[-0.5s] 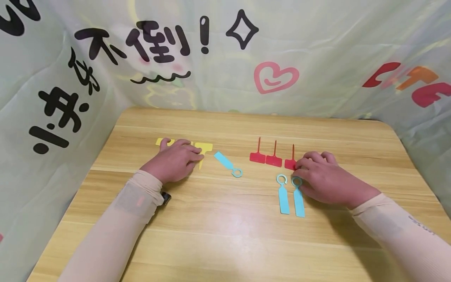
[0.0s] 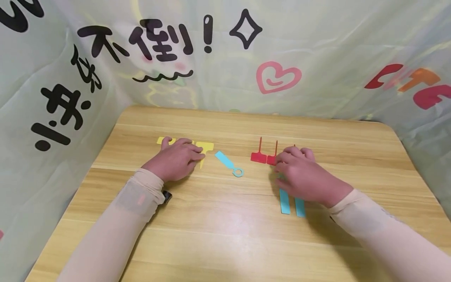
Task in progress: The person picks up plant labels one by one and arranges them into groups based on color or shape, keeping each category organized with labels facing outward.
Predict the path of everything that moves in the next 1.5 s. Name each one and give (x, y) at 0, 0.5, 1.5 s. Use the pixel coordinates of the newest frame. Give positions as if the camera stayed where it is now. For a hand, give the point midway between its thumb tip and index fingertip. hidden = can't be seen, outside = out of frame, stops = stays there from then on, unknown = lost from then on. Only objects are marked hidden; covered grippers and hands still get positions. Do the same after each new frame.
light blue ring-top plant label: (228, 163) (228, 163) (253, 177)
right hand: (281, 178) (249, 179) (271, 174)

